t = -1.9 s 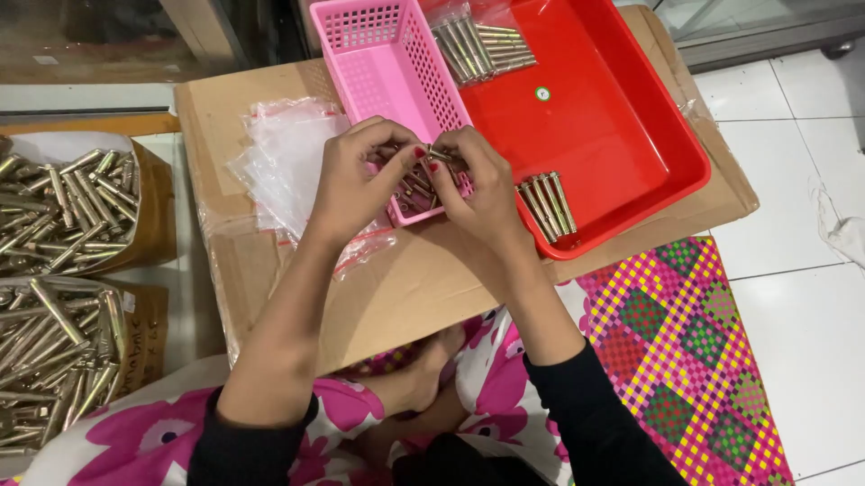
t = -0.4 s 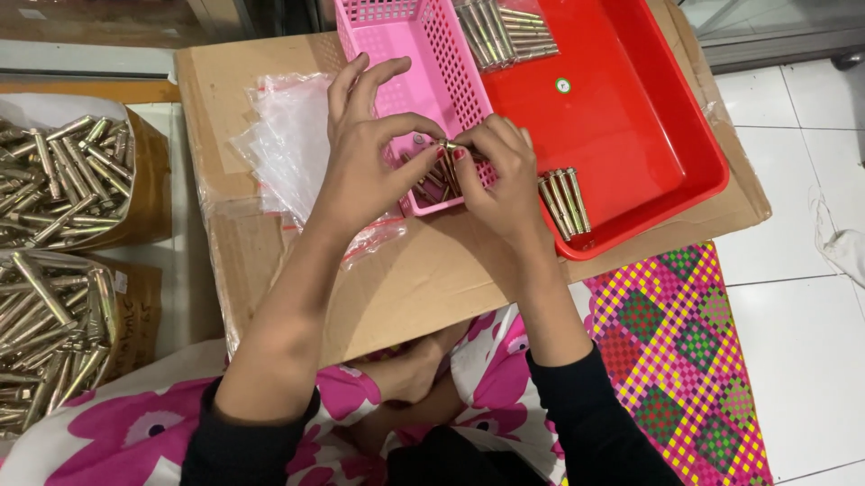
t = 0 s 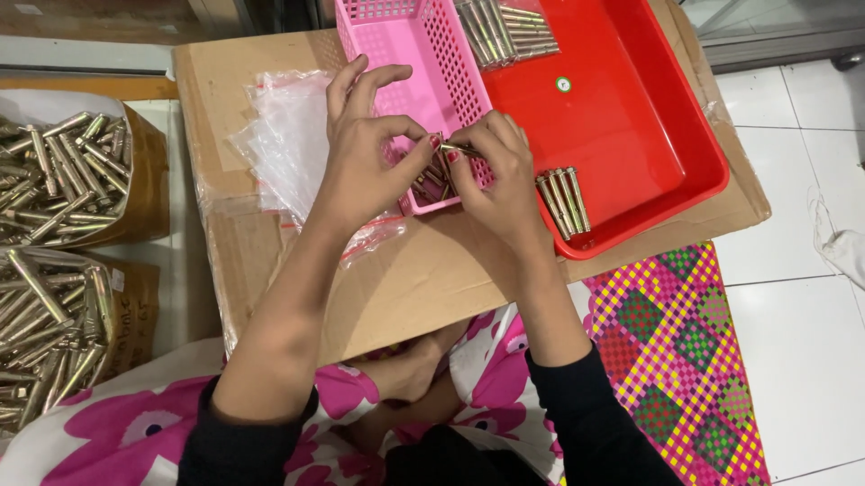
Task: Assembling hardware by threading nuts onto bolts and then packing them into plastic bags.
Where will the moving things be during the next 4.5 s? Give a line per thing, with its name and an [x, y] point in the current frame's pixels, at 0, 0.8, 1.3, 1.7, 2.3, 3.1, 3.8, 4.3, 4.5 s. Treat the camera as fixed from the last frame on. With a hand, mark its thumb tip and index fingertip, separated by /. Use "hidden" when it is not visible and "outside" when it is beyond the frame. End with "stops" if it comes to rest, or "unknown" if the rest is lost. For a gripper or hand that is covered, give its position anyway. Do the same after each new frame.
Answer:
thin brass threaded bolt: [457, 149] [457, 147] [458, 149] [456, 146] [455, 150] [480, 142] [462, 159] stops
left hand: [426, 147]/[426, 150] [426, 151]/[429, 145] [428, 139]/[423, 155] [417, 150]/[429, 130] [422, 144]/[416, 165] [424, 172]/[424, 159] [436, 171]/[437, 156] [429, 175]/[427, 165] [432, 181]/[427, 165]
right hand: [458, 160]/[451, 147] [455, 161]/[449, 147] [452, 162]/[451, 138] [456, 161]/[454, 137] [451, 162]/[449, 138] [477, 152]/[473, 137] [457, 177]/[453, 157] [459, 175]/[457, 161] [462, 174]/[459, 160]

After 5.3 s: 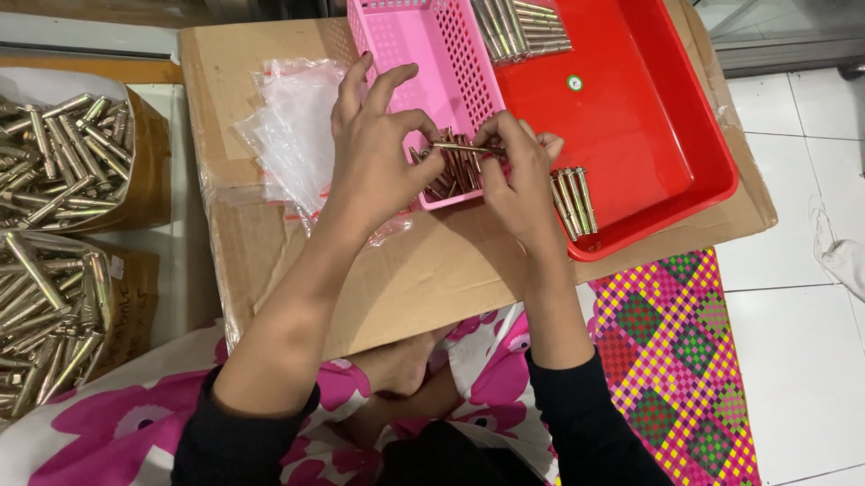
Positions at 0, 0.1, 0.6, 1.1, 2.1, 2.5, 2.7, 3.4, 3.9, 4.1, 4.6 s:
thin brass threaded bolt: [465, 147] [468, 143] [477, 151] [473, 148] [466, 145] [492, 115] [487, 142] [467, 148] hidden hidden hidden
left hand: [431, 161]/[431, 150] [427, 157]/[424, 147] [444, 165]/[448, 144] [442, 153]/[438, 152] [436, 143]/[432, 140] [423, 140]/[420, 132] [439, 161]/[435, 153] [428, 120]/[431, 117] [428, 124]/[433, 119] [430, 126]/[433, 119] [375, 96]/[379, 88]
right hand: [495, 164]/[477, 145] [498, 159]/[482, 142] [491, 164]/[476, 145] [468, 165]/[460, 138] [466, 155]/[469, 136] [513, 133]/[507, 117] [496, 143]/[492, 131] [463, 151]/[456, 141] [456, 142]/[447, 146] [462, 142]/[446, 139] [400, 92]/[377, 80]

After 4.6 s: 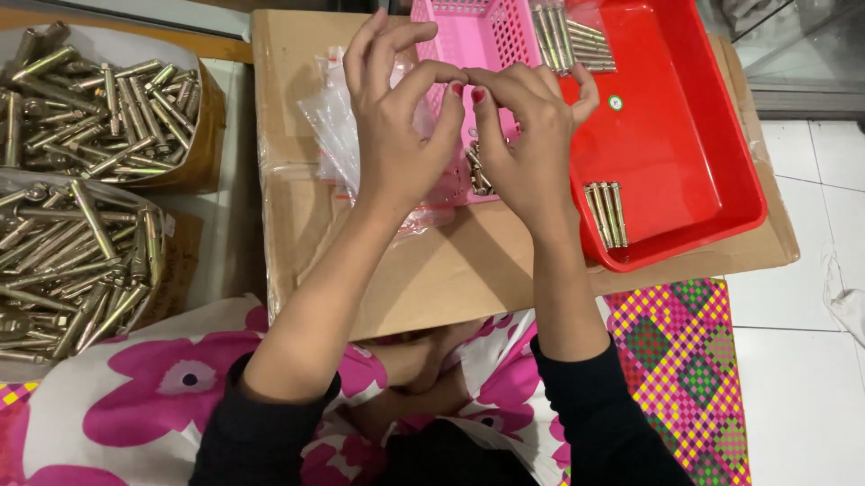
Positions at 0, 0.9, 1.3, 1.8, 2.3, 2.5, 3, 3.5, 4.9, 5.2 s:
brass anchor bolt: hidden hidden hidden hidden hidden hidden [273, 181] [466, 165] [482, 124] [482, 125]
metal anchor sleeve: hidden hidden hidden hidden hidden hidden [268, 183] [463, 165] [479, 123] [480, 125]
left hand: [453, 95]/[459, 88] [45, 177]/[22, 170] outside [37, 289]/[40, 274] [39, 287]/[34, 272] [1, 276]/[10, 265] [293, 216]/[260, 170] [455, 168]/[464, 158] [470, 127]/[479, 120] [472, 129]/[482, 123]
right hand: [479, 94]/[458, 81] [65, 173]/[53, 162] [67, 230]/[38, 245] [111, 238]/[74, 238] [97, 239]/[64, 243] [80, 238]/[29, 223] [301, 189]/[300, 163] [523, 166]/[505, 160] [515, 140]/[520, 117] [534, 128]/[515, 132]

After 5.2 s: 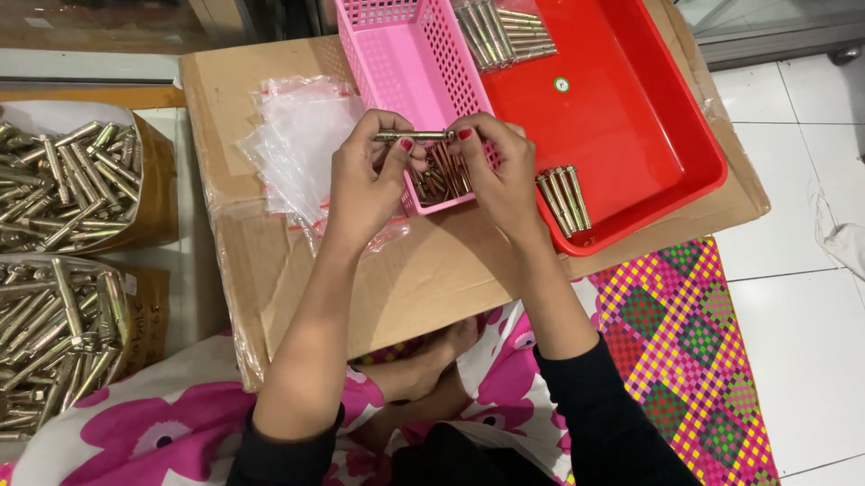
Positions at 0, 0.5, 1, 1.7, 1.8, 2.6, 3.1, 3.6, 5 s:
metal anchor sleeve: [411, 135] [411, 136] [415, 138] [413, 139] [413, 139] [427, 137] [437, 139] [430, 142] [464, 134]
right hand: [464, 130]/[447, 136] [455, 134]/[446, 136] [458, 152]/[461, 146] [459, 157]/[455, 113] [458, 147]/[452, 121] [454, 145]/[444, 137] [459, 143]/[449, 137] [455, 165]/[443, 139] [482, 146]/[474, 133]

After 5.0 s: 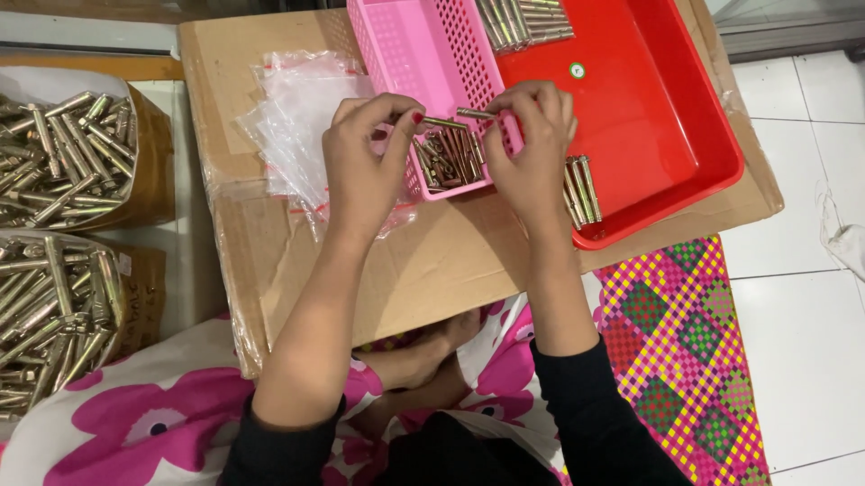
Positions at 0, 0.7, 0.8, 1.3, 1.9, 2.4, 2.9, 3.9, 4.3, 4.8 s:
brass anchor bolt: [434, 120] [446, 129] [444, 124] [478, 113] hidden hidden hidden hidden hidden hidden
left hand: [416, 122]/[421, 111] [434, 151]/[447, 126] [432, 145]/[444, 125] [426, 140]/[419, 82] [384, 142]/[329, 47] [397, 136]/[409, 91] [412, 145]/[400, 56] [416, 149]/[415, 181] [394, 132]/[397, 159] [339, 231]/[333, 154]
right hand: [496, 128]/[489, 114] [471, 143]/[468, 113] [469, 141]/[468, 106] [490, 138]/[492, 147] [491, 110]/[500, 124] [528, 130]/[517, 82] [510, 117]/[497, 100] [531, 141]/[517, 97] [511, 142]/[485, 168] [401, 191]/[373, 186]

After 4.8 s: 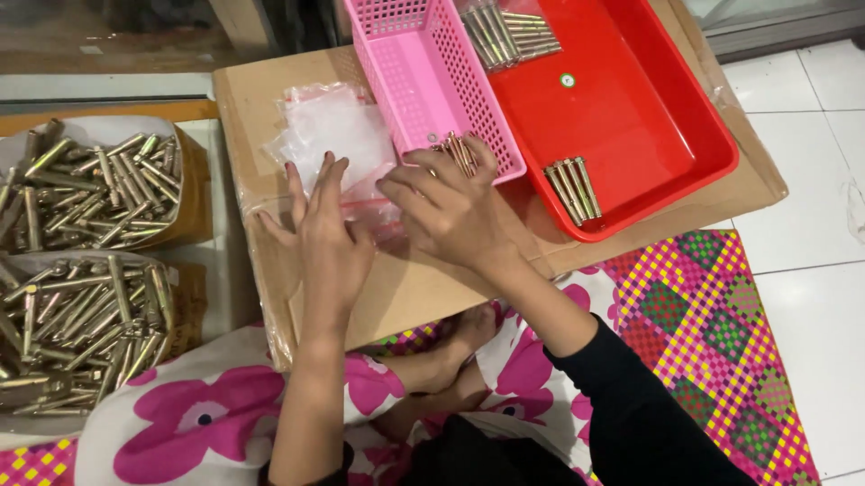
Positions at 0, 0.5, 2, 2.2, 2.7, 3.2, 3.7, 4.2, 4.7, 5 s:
clear zip bag with red seal: hidden hidden [563, 199] [545, 199] [568, 179] [554, 272] [556, 287] [548, 259] [519, 277] [506, 277]
brass anchor bolt with nut: [589, 188] [589, 188] [589, 188] [589, 188] [589, 188] [589, 188] [589, 188] [589, 180] [632, 164] [555, 214]
left hand: [354, 233]/[348, 165] [351, 194]/[366, 176] [524, 200]/[531, 202] [497, 196]/[511, 197] [542, 210]/[539, 241] [514, 209]/[535, 205] [573, 265]/[581, 229] [555, 200]/[579, 195] [516, 198]/[569, 231] [510, 205]/[554, 237]
right hand: [407, 193]/[382, 189] [388, 193]/[374, 176] [626, 164]/[619, 164] [604, 169]/[597, 167] [634, 178]/[625, 174] [601, 229]/[588, 234] [593, 263]/[586, 272] [596, 178]/[586, 147] [653, 156]/[682, 118] [563, 220]/[565, 187]

